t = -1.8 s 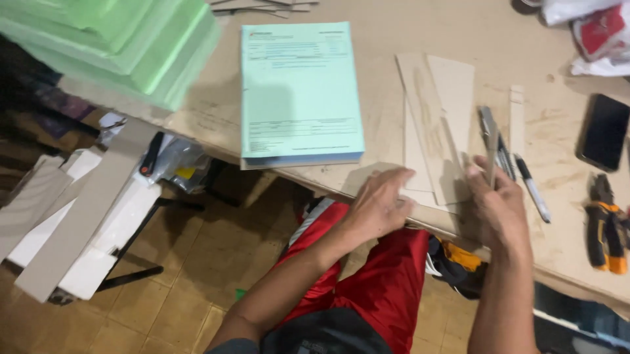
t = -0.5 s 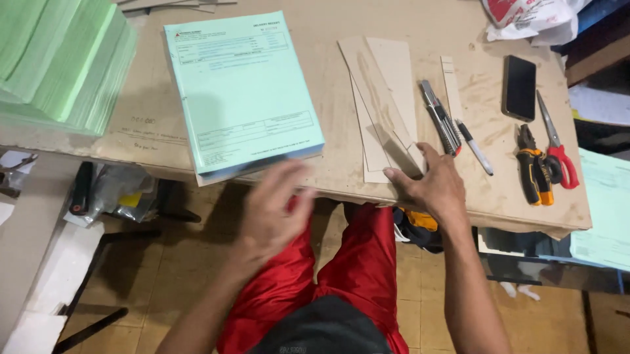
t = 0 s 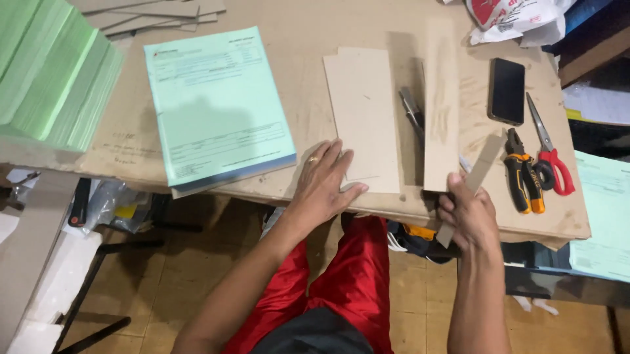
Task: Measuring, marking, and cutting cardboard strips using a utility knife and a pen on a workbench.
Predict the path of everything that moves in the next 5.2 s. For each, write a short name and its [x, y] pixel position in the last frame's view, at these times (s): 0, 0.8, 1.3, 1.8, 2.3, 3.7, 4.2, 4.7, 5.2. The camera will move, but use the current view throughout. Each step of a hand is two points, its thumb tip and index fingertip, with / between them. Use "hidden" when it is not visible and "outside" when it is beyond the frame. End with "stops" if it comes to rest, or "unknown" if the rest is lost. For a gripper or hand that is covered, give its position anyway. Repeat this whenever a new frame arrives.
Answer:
stained wide cardboard strip: [441, 103] [431, 95] [471, 76] [435, 26] [366, 129] [341, 116] [351, 112] [351, 111] [356, 113]
narrow cardboard gauge strip with pen marks: [471, 187] [447, 173] [466, 158] [441, 121] [401, 203] [421, 170] [422, 170] [423, 170] [442, 193]
grey and red utility knife: [414, 120] [414, 120] [427, 119] [464, 104] stops
plain cardboard panel: [354, 116] [385, 109] [391, 110] stops
left hand: [365, 187]/[351, 151] [367, 184]/[371, 153] [369, 191]/[359, 161] [359, 192]/[351, 166] [356, 194]/[344, 167] [332, 178]/[314, 154] [345, 173]/[329, 147] [346, 170]/[330, 144] [371, 189]/[369, 150]
right hand: [450, 172]/[447, 172] [431, 163]/[426, 161] [453, 145]/[444, 143] [443, 96]/[440, 96] [381, 198]/[373, 207] [400, 180]/[392, 167] [400, 180]/[393, 168] [400, 181]/[393, 168] [405, 200]/[395, 188]

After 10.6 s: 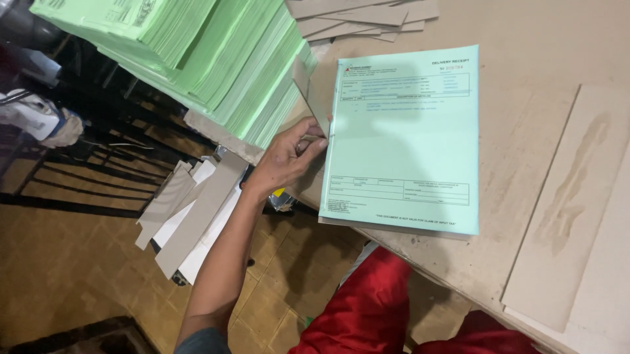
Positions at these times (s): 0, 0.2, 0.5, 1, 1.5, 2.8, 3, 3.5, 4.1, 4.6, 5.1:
narrow cardboard gauge strip with pen marks: [311, 100] [315, 105] [309, 107] [309, 102] [308, 102] [305, 104] [304, 104] [238, 129] [232, 223] [349, 285] outside
black and white pen: hidden [523, 212] [379, 146] [358, 130] [357, 136] [357, 132] [356, 143] outside outside outside outside
left hand: [329, 140]/[330, 132] [323, 141]/[330, 123] [321, 141]/[329, 123] [319, 139]/[326, 118] [323, 141]/[332, 122] [324, 141]/[333, 126] [324, 141]/[332, 130] [288, 174]/[301, 151] [269, 300]/[295, 262] [302, 334]/[336, 325] outside

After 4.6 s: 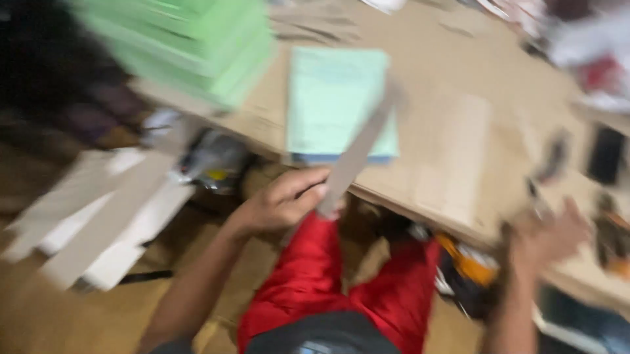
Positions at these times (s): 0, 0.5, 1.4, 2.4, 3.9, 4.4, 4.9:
stained wide cardboard strip: [436, 152] [436, 152] [436, 152] [439, 139] stops
narrow cardboard gauge strip with pen marks: [356, 152] [424, 249] [500, 202] stops
left hand: [325, 194]/[344, 191] [407, 238]/[413, 247] [435, 206]/[437, 194] [439, 203]/[441, 190] [432, 205]/[454, 186] [442, 201]/[456, 185] [440, 199]/[448, 182]
right hand: [532, 212]/[560, 201] [437, 263]/[431, 248] [484, 206]/[478, 191] [486, 208]/[478, 188] [481, 207]/[477, 186] stops

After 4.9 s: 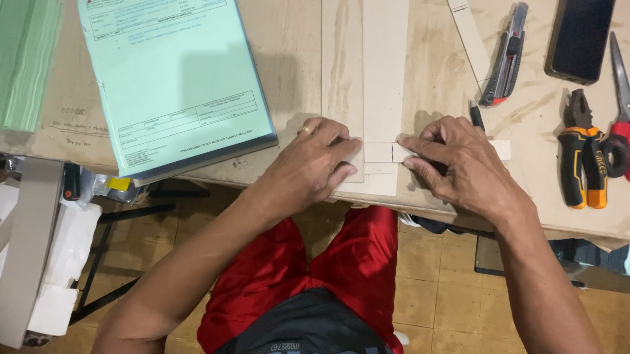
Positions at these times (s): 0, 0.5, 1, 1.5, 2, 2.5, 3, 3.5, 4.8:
narrow cardboard gauge strip with pen marks: [437, 151] [437, 152] [436, 152] [501, 61] outside [431, 3] stops
left hand: [352, 173]/[358, 147] [349, 169]/[363, 152] [349, 170]/[364, 152] [345, 152]/[363, 91] [346, 144]/[363, 74] [348, 155]/[368, 72] [351, 161]/[366, 66] [351, 159]/[367, 67] [352, 169]/[365, 60]
right hand: [409, 165]/[400, 139] [408, 166]/[400, 138] [408, 166]/[399, 139] [472, 78]/[463, 50] [412, 15]/[403, 2] [406, 19]/outside [403, 22]/outside stops

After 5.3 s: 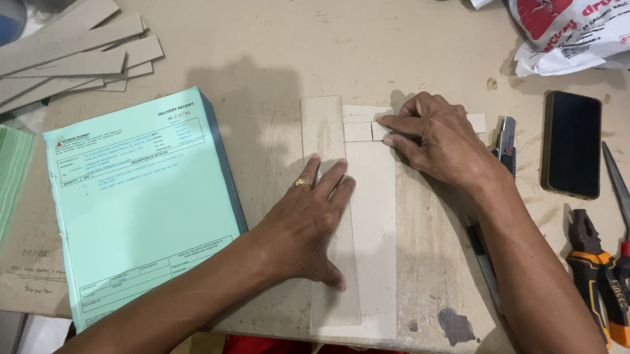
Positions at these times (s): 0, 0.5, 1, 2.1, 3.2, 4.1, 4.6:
narrow cardboard gauge strip with pen marks: [414, 128] [414, 128] [415, 128] [415, 130] [444, 291] [440, 294] [440, 295]
left hand: [344, 296]/[352, 181] [344, 296]/[351, 184] [345, 297]/[347, 181] [344, 297]/[347, 183] [351, 294]/[345, 194] [356, 294]/[337, 196] [362, 278]/[338, 195]
right hand: [388, 145]/[381, 120] [389, 145]/[380, 121] [389, 145]/[380, 121] [387, 147]/[379, 123] [420, 314]/[406, 278] [413, 311]/[399, 279] [413, 311]/[398, 280]

